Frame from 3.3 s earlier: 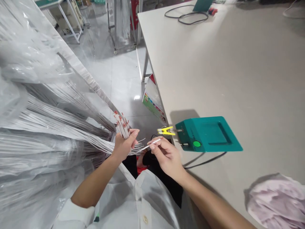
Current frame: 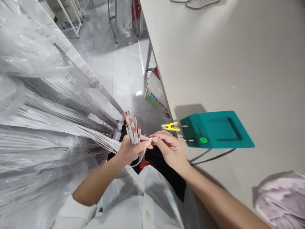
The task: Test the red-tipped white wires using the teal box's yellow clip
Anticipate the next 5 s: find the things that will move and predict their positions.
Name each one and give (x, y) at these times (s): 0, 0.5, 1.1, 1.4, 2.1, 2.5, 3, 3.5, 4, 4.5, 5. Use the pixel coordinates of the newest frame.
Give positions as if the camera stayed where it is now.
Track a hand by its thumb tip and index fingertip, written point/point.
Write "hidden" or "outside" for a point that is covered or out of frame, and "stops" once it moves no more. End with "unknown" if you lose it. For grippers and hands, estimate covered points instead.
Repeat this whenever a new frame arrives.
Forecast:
bundle of red-tipped white wires: (133, 134) (138, 137) (138, 137) (139, 138) (137, 141) (139, 143) (140, 141) (143, 130) (145, 123) (147, 134) (147, 138)
left hand: (149, 142)/(150, 143) (148, 141)/(149, 145) (150, 142)/(150, 145) (148, 143)/(150, 148) (149, 144)/(150, 151) (148, 146)/(149, 147) (151, 148)/(151, 149) (153, 137)/(152, 126) (158, 129)/(156, 120) (158, 138)/(159, 129) (157, 142)/(158, 136)
right hand: (154, 139)/(151, 140) (154, 143)/(151, 140) (150, 139)/(147, 141) (154, 141)/(149, 142) (155, 143)/(149, 142) (152, 146)/(153, 150) (155, 144)/(152, 146) (176, 130)/(173, 124) (173, 127)/(171, 123) (161, 131)/(161, 138) (162, 134)/(161, 139)

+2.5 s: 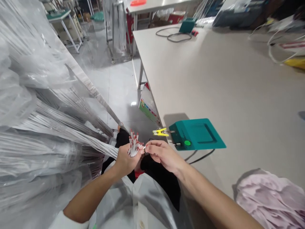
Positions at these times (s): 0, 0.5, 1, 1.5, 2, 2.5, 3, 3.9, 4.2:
bundle of red-tipped white wires: (134, 148) (135, 146) (137, 135) (139, 129) (141, 139) (140, 143) (141, 134) (147, 134) (144, 134)
left hand: (142, 150)/(143, 151) (144, 151)/(145, 153) (146, 142)/(145, 132) (150, 134)/(148, 127) (150, 142)/(151, 134) (150, 146)/(151, 141) (151, 140)/(149, 132) (156, 137)/(153, 130) (153, 137)/(150, 130)
right hand: (145, 149)/(146, 153) (148, 147)/(145, 150) (165, 135)/(162, 130) (162, 133)/(161, 129) (152, 136)/(152, 142) (153, 138)/(152, 143) (166, 133)/(164, 126) (165, 133)/(164, 128) (164, 135)/(162, 125)

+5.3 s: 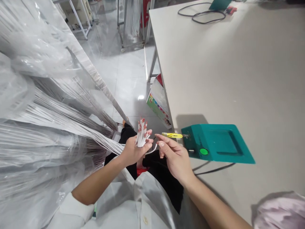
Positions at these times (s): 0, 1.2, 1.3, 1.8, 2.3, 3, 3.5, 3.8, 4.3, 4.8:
bundle of red-tipped white wires: (142, 137) (133, 133) (141, 139) (136, 136) (140, 139) (144, 141) (134, 138) (135, 138) (135, 140) (141, 144)
left hand: (153, 145)/(150, 132) (147, 138)/(148, 136) (152, 145)/(154, 143) (151, 144)/(152, 144) (152, 146)/(151, 147) (151, 149)/(151, 150) (150, 150)/(149, 152) (152, 150)/(151, 151) (148, 146)/(150, 149) (150, 149)/(149, 150)
right hand: (159, 142)/(155, 136) (154, 148)/(154, 152) (155, 148)/(154, 151) (158, 145)/(154, 143) (158, 145)/(155, 142) (157, 148)/(154, 147) (153, 150)/(150, 150) (153, 148)/(150, 148) (154, 150)/(150, 151) (156, 149)/(154, 148)

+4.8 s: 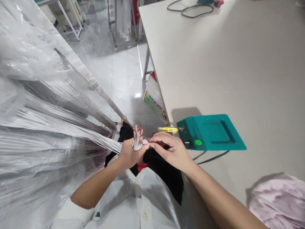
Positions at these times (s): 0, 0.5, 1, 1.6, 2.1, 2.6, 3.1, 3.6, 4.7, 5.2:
bundle of red-tipped white wires: (138, 141) (141, 150) (133, 140) (133, 144) (141, 144) (141, 129) (145, 124) (149, 124) (135, 134) (133, 131)
left hand: (147, 145)/(147, 146) (148, 153)/(148, 156) (147, 145)/(147, 148) (146, 147)/(147, 148) (148, 147)/(146, 140) (151, 136)/(152, 127) (158, 130)/(155, 123) (160, 133)/(158, 125) (150, 145)/(153, 134) (146, 136)/(143, 128)
right hand: (152, 144)/(150, 143) (151, 151)/(153, 155) (151, 145)/(148, 145) (150, 149)/(152, 151) (153, 146)/(149, 149) (181, 132)/(172, 128) (174, 129)/(175, 131) (172, 131)/(172, 125) (150, 140)/(149, 146) (152, 139)/(147, 132)

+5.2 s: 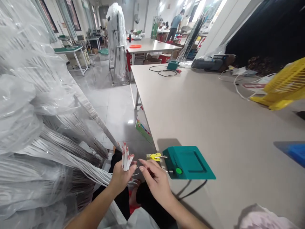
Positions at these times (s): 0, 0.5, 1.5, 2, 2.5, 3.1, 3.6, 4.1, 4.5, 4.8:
bundle of red-tipped white wires: (126, 160) (127, 162) (127, 164) (133, 167) (127, 166) (125, 165) (125, 165) (123, 164) (121, 163) (127, 166)
left hand: (137, 165)/(135, 157) (139, 170)/(140, 166) (136, 167)/(136, 170) (140, 171)/(137, 177) (138, 171)/(132, 182) (139, 177)/(137, 179) (139, 175)/(141, 175) (138, 172)/(139, 173) (137, 169)/(138, 172) (141, 174)/(141, 177)
right hand: (142, 169)/(138, 162) (140, 166)/(140, 176) (143, 170)/(140, 167) (141, 168)/(140, 171) (143, 166)/(140, 164) (139, 175)/(137, 175) (141, 171)/(138, 171) (142, 171)/(139, 170) (146, 171)/(141, 168) (142, 170)/(139, 170)

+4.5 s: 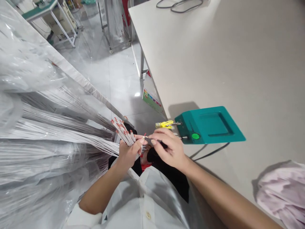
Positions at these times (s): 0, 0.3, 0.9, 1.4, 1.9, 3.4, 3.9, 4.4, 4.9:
bundle of red-tipped white wires: (125, 135) (133, 137) (129, 137) (129, 138) (132, 141) (140, 127) (145, 125) (144, 126) (131, 131)
left hand: (143, 139)/(145, 142) (148, 143)/(149, 145) (146, 140)/(146, 142) (145, 140)/(145, 142) (147, 146)/(144, 139) (155, 132)/(151, 124) (158, 131)/(155, 122) (156, 130)/(153, 123) (146, 138)/(146, 127)
right hand: (154, 140)/(148, 138) (149, 139)/(145, 140) (151, 136)/(147, 136) (151, 139)/(147, 135) (153, 143)/(149, 146) (174, 124)/(167, 119) (176, 122)/(170, 128) (168, 128)/(162, 115) (153, 139)/(148, 136)

